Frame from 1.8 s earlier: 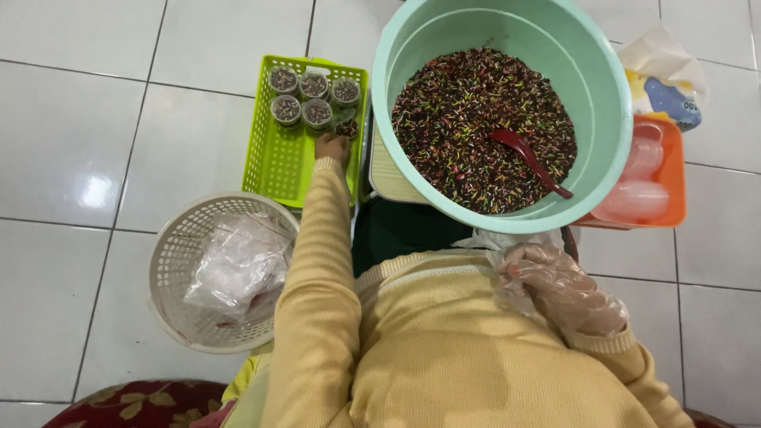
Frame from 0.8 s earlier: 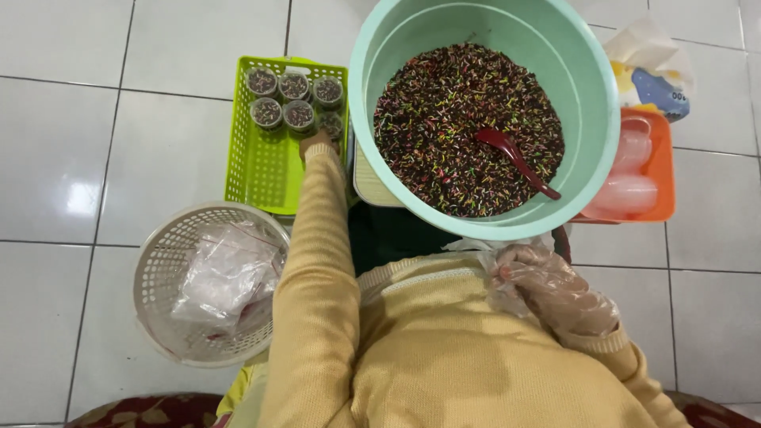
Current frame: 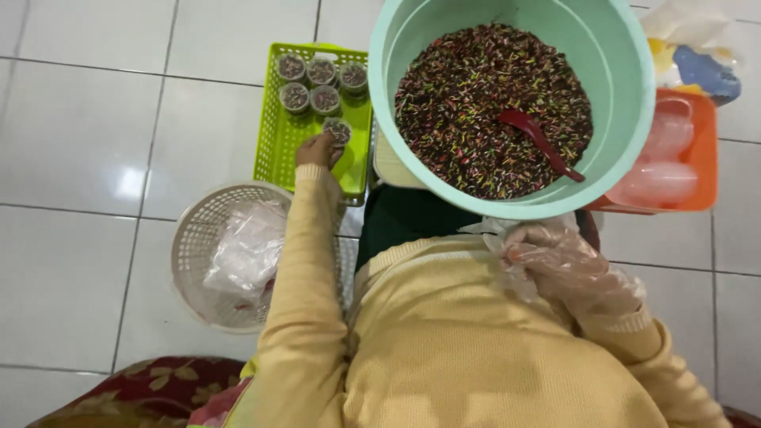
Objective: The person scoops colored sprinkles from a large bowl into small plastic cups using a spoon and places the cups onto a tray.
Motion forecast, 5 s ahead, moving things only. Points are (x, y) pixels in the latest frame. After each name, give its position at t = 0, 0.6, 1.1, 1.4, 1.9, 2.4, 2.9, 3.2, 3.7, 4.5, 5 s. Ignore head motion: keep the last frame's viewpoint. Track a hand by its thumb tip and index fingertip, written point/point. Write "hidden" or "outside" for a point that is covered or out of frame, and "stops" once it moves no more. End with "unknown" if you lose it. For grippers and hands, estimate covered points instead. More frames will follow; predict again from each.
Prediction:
small closed plastic cup of sprinkles: (337, 132) (425, 157) (476, 200) (483, 218) (484, 233) (459, 217) (330, 122) (355, 120) (358, 111) hidden hidden
left hand: (336, 134)/(329, 135) (406, 161)/(405, 126) (459, 200)/(461, 167) (466, 204)/(466, 188) (479, 218)/(475, 203) (444, 201)/(446, 184) (330, 123)/(321, 119) (358, 120)/(357, 124) (362, 125)/(354, 129) (284, 125)/(282, 113) (471, 124)/(474, 110)
right hand: (507, 251)/(501, 249) (499, 213)/(472, 180) (499, 203)/(477, 186) (520, 216)/(495, 202) (505, 194)/(479, 190) (528, 200)/(502, 199) (633, 205)/(609, 205) (622, 200)/(602, 206) (620, 204)/(599, 208) outside (720, 127)/(717, 136)

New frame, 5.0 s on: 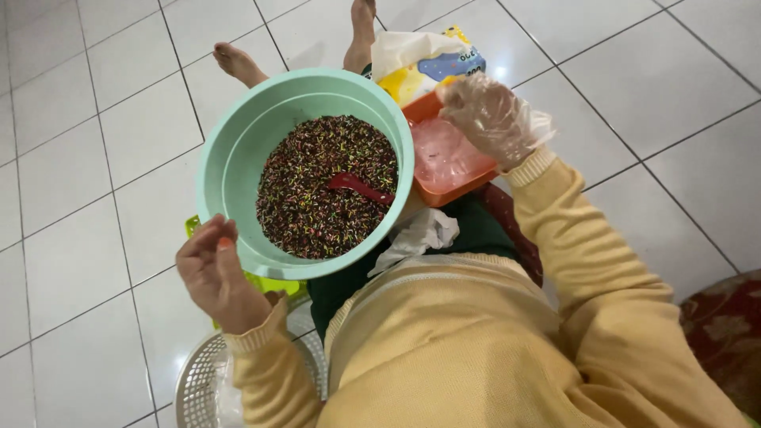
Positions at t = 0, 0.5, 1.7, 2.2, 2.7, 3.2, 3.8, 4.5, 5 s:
clear plastic cup with open hinged lid: hidden hidden (307, 233) (252, 157) (267, 153) (265, 155) (286, 167) stops
red plastic spoon: (358, 187) (358, 187) (358, 187) (344, 181) (339, 180) (331, 144) (319, 140) (308, 154) (291, 148)
left hand: (223, 241)/(213, 234) (267, 231)/(259, 221) (271, 197)/(302, 181) (195, 120)/(235, 116) (233, 131)/(242, 134) (235, 134)/(244, 133) (264, 143)/(274, 147) (260, 138)/(274, 150) (259, 142)/(271, 157)
right hand: (440, 100)/(450, 103) (448, 103)/(440, 97) (304, 150)/(289, 140) (332, 186)/(358, 165) (344, 165)/(357, 171) (349, 135)/(340, 117) (326, 139)/(323, 137) (310, 106)/(306, 72) (302, 121)/(308, 54)

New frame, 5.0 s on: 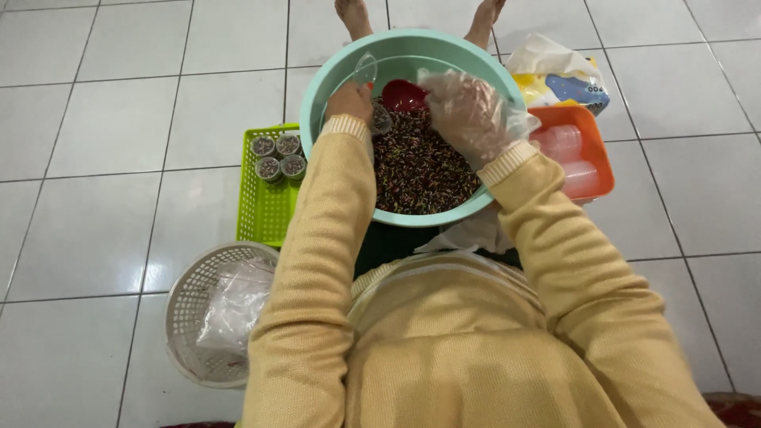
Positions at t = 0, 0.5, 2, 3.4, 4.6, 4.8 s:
red plastic spoon: (409, 97) (419, 114) (401, 102) (412, 107) (413, 119) (414, 117)
right hand: (433, 78)/(488, 16) (464, 93)/(444, 94) (439, 92)/(440, 96) (439, 101)/(441, 111) (420, 114)/(423, 112) (428, 114)/(422, 113)

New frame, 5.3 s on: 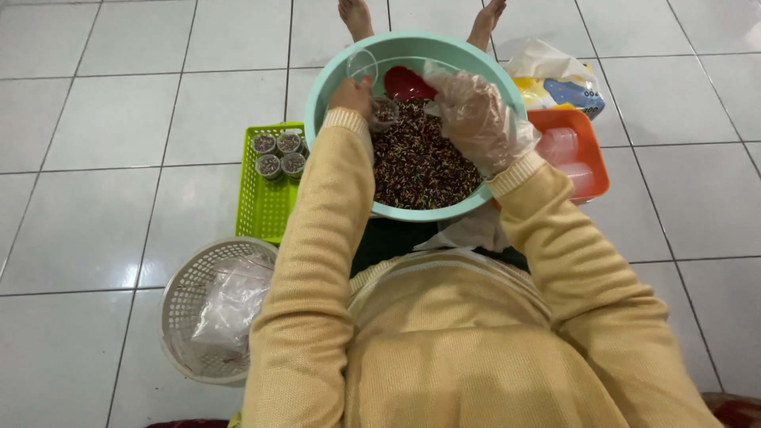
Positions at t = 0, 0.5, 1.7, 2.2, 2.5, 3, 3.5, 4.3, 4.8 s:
clear plastic cup with open hinged lid: (383, 114) (383, 109) (388, 117) (395, 117) (390, 113) (391, 115) (394, 117) stops
red plastic spoon: (411, 86) (427, 126) (436, 127) (433, 89) (434, 119) (438, 113) (447, 103) (443, 114) (440, 115)
left hand: (366, 77)/(368, 92) (366, 79)/(372, 88) (374, 84)/(380, 96) (386, 84)/(389, 94) (381, 79)/(383, 96) (380, 81)/(382, 99) (384, 84)/(384, 100) stops
right hand: (443, 97)/(435, 82) (453, 127)/(442, 115) (453, 143)/(447, 128) (470, 103)/(457, 97) (506, 113)/(474, 99) (457, 112)/(449, 113) (495, 95)/(483, 89) (468, 112)/(454, 112) (464, 111)/(456, 105)

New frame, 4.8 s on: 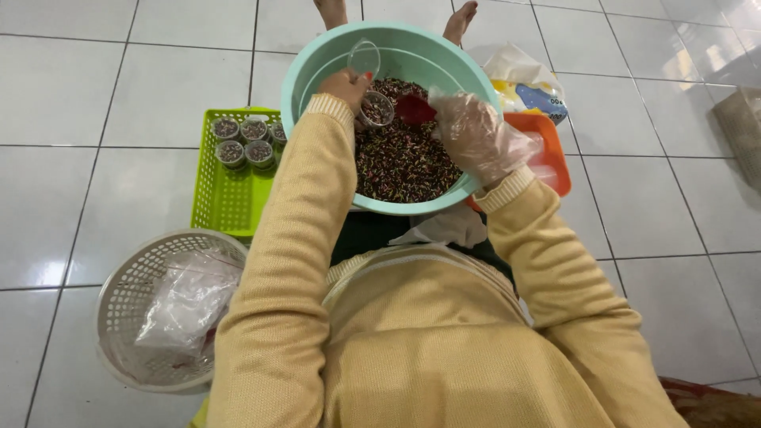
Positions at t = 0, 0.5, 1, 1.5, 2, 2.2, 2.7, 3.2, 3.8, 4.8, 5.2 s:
red plastic spoon: (420, 111) (421, 109) (417, 103) (416, 113) (413, 92) (412, 119) (414, 119) (416, 116) (413, 104) (422, 98) (416, 118)
right hand: (444, 108)/(435, 102) (444, 110)/(431, 111) (441, 96)/(433, 95) (441, 108)/(427, 111) (445, 89)/(437, 81) (436, 112)/(429, 108) (434, 117)/(423, 112) (439, 112)/(427, 118) (441, 109)/(428, 98) (483, 104)/(453, 89) (437, 117)/(426, 111)

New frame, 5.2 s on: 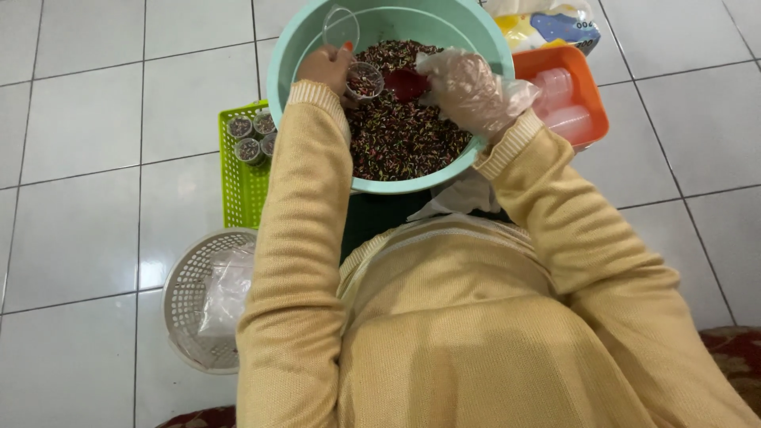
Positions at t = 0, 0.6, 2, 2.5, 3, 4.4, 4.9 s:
clear plastic cup with open hinged lid: (364, 82) (362, 81) (352, 63) (342, 50) (353, 64) (362, 83) (357, 86)
red plastic spoon: (410, 83) (390, 53) (398, 48) (385, 97) (407, 72) (405, 79) (409, 74)
left hand: (348, 49)/(352, 63) (344, 46)/(346, 62) (325, 35)/(338, 46) (313, 21)/(324, 31) (327, 33)/(339, 53) (355, 54)/(345, 63) (354, 54)/(344, 68)
right hand: (434, 77)/(420, 73) (470, 66)/(434, 39) (457, 64)/(434, 62) (398, 76)/(412, 69) (408, 74)/(433, 40) (429, 62)/(423, 48) (424, 55)/(423, 30)

